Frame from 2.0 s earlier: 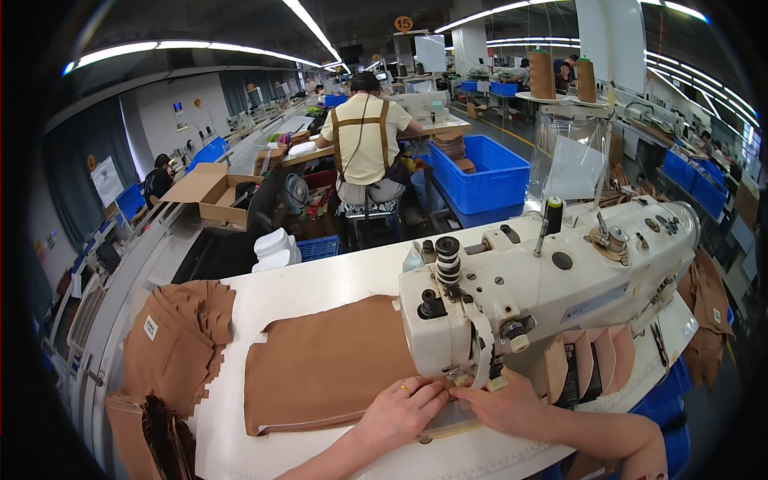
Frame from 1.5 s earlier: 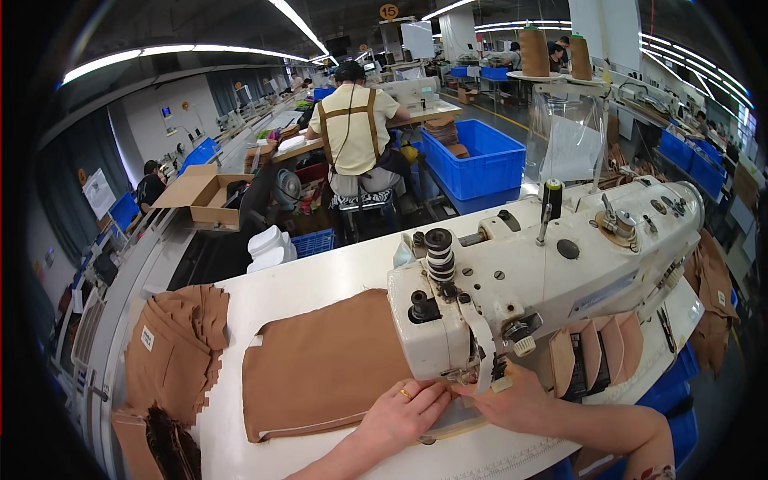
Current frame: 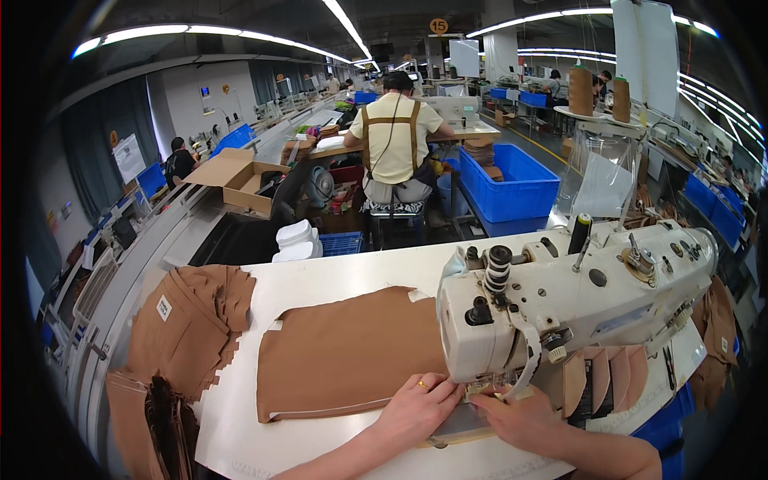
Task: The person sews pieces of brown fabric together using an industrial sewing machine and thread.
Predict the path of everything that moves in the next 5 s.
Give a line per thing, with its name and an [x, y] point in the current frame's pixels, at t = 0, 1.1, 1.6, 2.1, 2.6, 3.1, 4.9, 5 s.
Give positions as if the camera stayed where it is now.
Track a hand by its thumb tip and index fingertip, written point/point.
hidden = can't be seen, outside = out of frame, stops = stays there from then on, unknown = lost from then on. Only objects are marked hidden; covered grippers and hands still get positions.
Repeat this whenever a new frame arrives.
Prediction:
sewn brown fabric pouch: [350, 354] [330, 391] [318, 408] [358, 434] [368, 456] [360, 459] [377, 401] [378, 399]
left hand: [443, 408]/[461, 383] [402, 407]/[394, 397] [377, 421]/[377, 407] [339, 429]/[328, 419] [373, 457]/[376, 445] [363, 465]/[367, 452] [452, 384]/[455, 361] [451, 383]/[454, 361]
right hand: [489, 414]/[476, 399] [491, 411]/[479, 401] [469, 456]/[461, 440] [435, 456]/[429, 437] [434, 472]/[431, 456] outside/[423, 466] [456, 436]/[452, 455] [459, 437]/[453, 456]

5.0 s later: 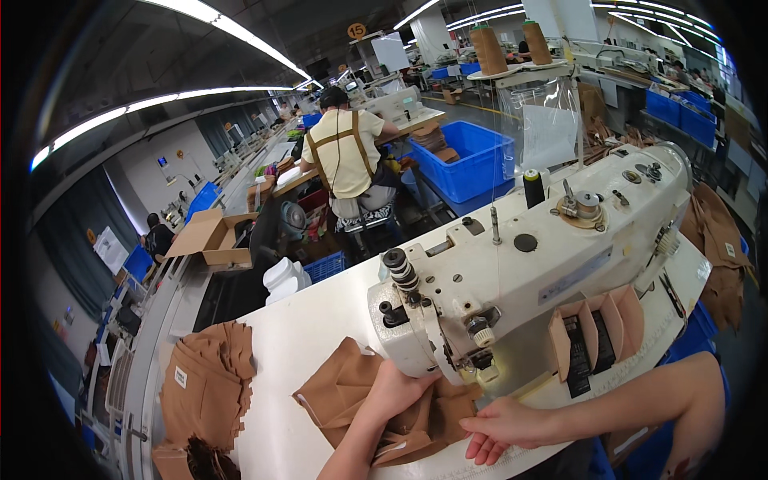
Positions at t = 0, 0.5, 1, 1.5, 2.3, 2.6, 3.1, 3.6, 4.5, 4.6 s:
sewn brown fabric pouch: [378, 406] [375, 406] [373, 407] [372, 411] [377, 404] [377, 403] [370, 396] [360, 379] stops
left hand: [442, 373]/[439, 352] [440, 369]/[438, 351] [438, 365]/[439, 350] [435, 368]/[432, 353] [444, 442]/[461, 420] [448, 445]/[466, 419] [444, 431]/[460, 404] [435, 412]/[451, 383] [444, 398]/[453, 373] [446, 399]/[453, 373]
right hand: [464, 423]/[466, 442] [459, 421]/[464, 439] [461, 419]/[465, 437] [457, 418]/[461, 436] [493, 424]/[488, 419] [503, 422]/[480, 413] [497, 409]/[477, 399] [493, 403]/[473, 394] [497, 395]/[478, 392] [496, 396]/[479, 394]

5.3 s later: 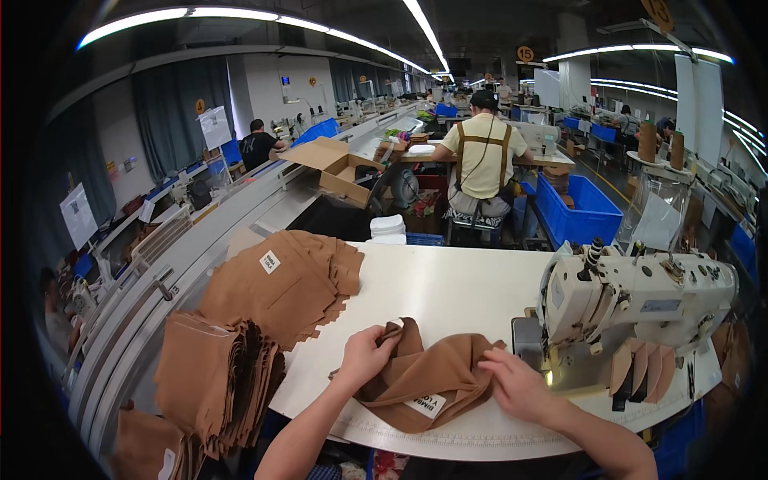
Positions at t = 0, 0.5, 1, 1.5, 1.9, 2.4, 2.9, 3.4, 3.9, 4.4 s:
sewn brown fabric pouch: [422, 378] [457, 367] [499, 373] [495, 385] [500, 397] [488, 396] [478, 398] [468, 399] [409, 419] [457, 399]
left hand: [401, 338]/[389, 331] [441, 389]/[447, 378] [462, 387]/[467, 373] [464, 405]/[467, 383] [469, 408]/[470, 396] [438, 395]/[439, 391] [441, 405]/[447, 391] [427, 399]/[429, 398] [446, 382]/[463, 375] [518, 366]/[514, 360]
right hand: [486, 395]/[481, 375] [480, 405]/[478, 393] [511, 409]/[501, 400] [524, 418]/[519, 394] [518, 420]/[507, 402] [498, 425]/[489, 414] [501, 436]/[498, 422] [479, 432]/[478, 419] [469, 435]/[464, 440] [524, 412]/[514, 431]

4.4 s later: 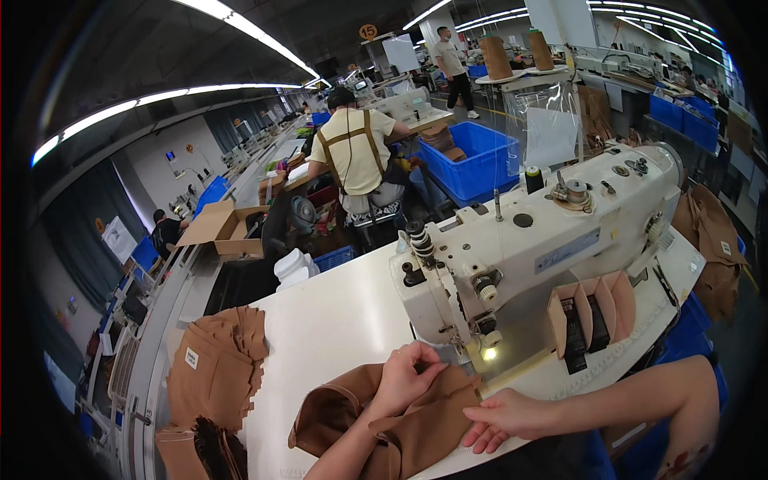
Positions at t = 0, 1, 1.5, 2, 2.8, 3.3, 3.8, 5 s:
sewn brown fabric pouch: [390, 422] [391, 408] [393, 406] [392, 400] [381, 402] [382, 406] [377, 406] [362, 371]
left hand: [443, 364]/[436, 360] [449, 349]/[448, 333] [449, 347]/[449, 330] [420, 361]/[424, 344] [460, 415]/[462, 393] [459, 372]/[453, 367] [468, 394]/[468, 368] [448, 378]/[457, 363]
right hand: [467, 411]/[469, 431] [465, 401]/[470, 418] [466, 398]/[470, 416] [467, 399]/[470, 414] [494, 405]/[476, 394] [500, 409]/[482, 404] [501, 411]/[485, 404] [490, 388]/[480, 382]

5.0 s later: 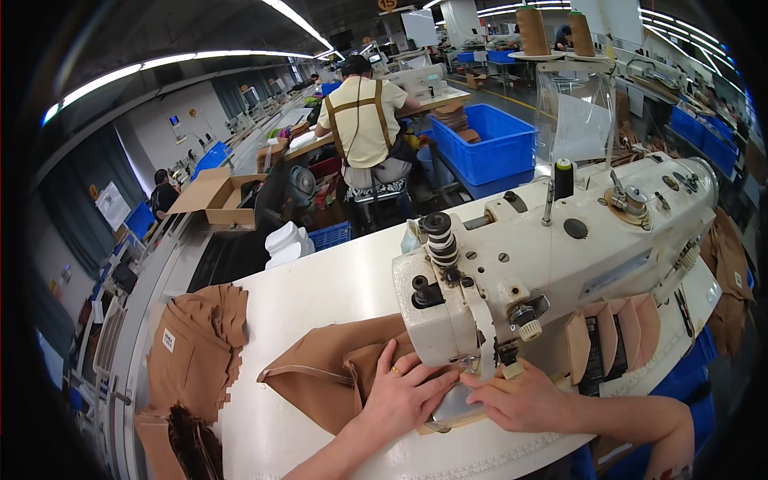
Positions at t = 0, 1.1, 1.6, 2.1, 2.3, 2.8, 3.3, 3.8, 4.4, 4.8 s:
sewn brown fabric pouch: [348, 370] [376, 374] [319, 417] [318, 448] [260, 456] hidden hidden hidden hidden hidden
brown fabric panel with white stitching: [155, 446] [155, 446] [155, 446] [155, 446] [155, 446] [155, 446] [155, 446] [167, 461] [186, 384] [180, 382]
left hand: [444, 391]/[457, 375] [314, 400]/[306, 379] [253, 453]/[243, 428] outside/[337, 470] outside/[206, 465] unknown
right hand: [489, 406]/[479, 399] [484, 402]/[471, 399] [393, 418]/[379, 416] [451, 447]/[429, 433] [453, 424]/[430, 417] [442, 442]/[424, 444] [447, 444]/[432, 448] [448, 447]/[432, 449] [445, 457]/[425, 461] [441, 457]/[422, 461]

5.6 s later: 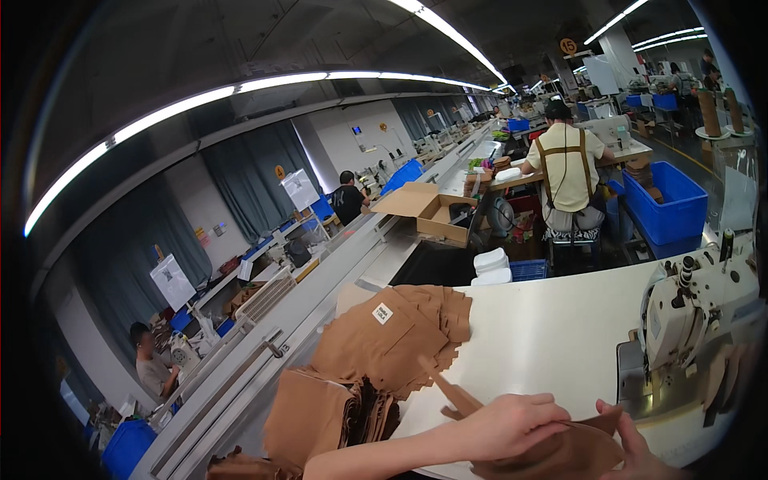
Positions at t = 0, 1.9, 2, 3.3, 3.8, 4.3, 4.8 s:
brown fabric panel with white stitching: [546, 446] [564, 458] stops
left hand: [554, 427]/[561, 416] [617, 425]/[621, 416] [618, 427]/[621, 418] [628, 418]/[632, 400] [627, 427]/[635, 410] [631, 431]/[645, 403] [628, 424]/[643, 406]
right hand: [599, 475]/[603, 414] [637, 429]/[629, 422] [637, 430]/[629, 422] [640, 427]/[634, 422] stops

